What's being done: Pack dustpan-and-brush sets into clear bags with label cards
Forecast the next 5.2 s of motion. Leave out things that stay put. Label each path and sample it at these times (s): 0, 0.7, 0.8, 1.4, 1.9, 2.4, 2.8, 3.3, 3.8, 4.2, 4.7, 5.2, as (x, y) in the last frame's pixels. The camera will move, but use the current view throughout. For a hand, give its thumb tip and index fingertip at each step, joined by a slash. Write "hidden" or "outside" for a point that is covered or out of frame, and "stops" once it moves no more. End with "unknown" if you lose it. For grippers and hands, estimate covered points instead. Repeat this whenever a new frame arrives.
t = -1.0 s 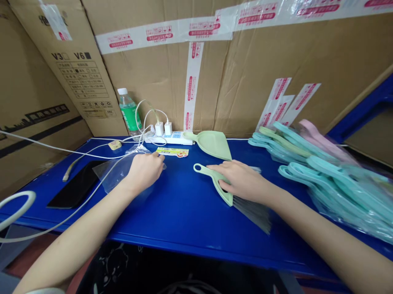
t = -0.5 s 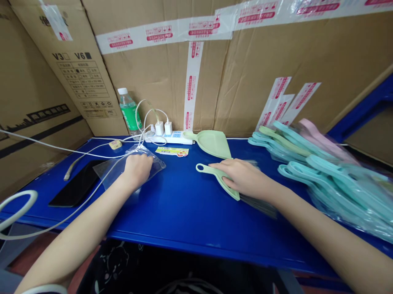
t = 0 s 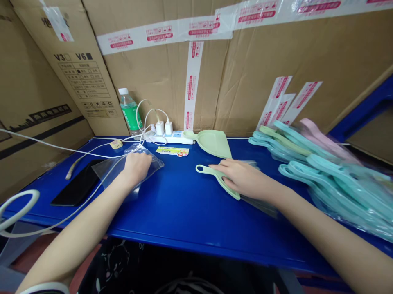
light green hand brush with grey bristles: (235, 188) (233, 188) (233, 188) (230, 185) (226, 195) (225, 199) (223, 197) (223, 193) (222, 193) (227, 199) (224, 202) (206, 165)
light green dustpan: (212, 144) (212, 144) (212, 144) (212, 144) (212, 144) (212, 144) (212, 144) (212, 144) (208, 148) (199, 157) (201, 162) (201, 161)
clear plastic bag: (128, 168) (146, 175) (147, 177) (159, 179) (159, 188) (172, 183) (172, 183) (156, 180) (145, 175) stops
left hand: (141, 162)/(145, 165) (157, 166)/(161, 165) (160, 168)/(165, 167) (172, 168)/(181, 156) (169, 184)/(177, 171) (180, 175)/(187, 166) (179, 176)/(187, 169) (165, 172)/(171, 172) (189, 187)/(190, 180) (190, 194)/(192, 190) (184, 186)/(185, 187) (180, 164)/(179, 164)
right hand: (226, 174)/(208, 169) (223, 175)/(209, 172) (221, 174)/(212, 174) (222, 172)/(209, 167) (214, 181)/(201, 180) (211, 188)/(202, 190) (210, 187)/(200, 187) (227, 158)/(220, 157) (225, 160)/(221, 166) (219, 173)/(215, 179) (225, 180)/(234, 192) (222, 152)/(214, 155)

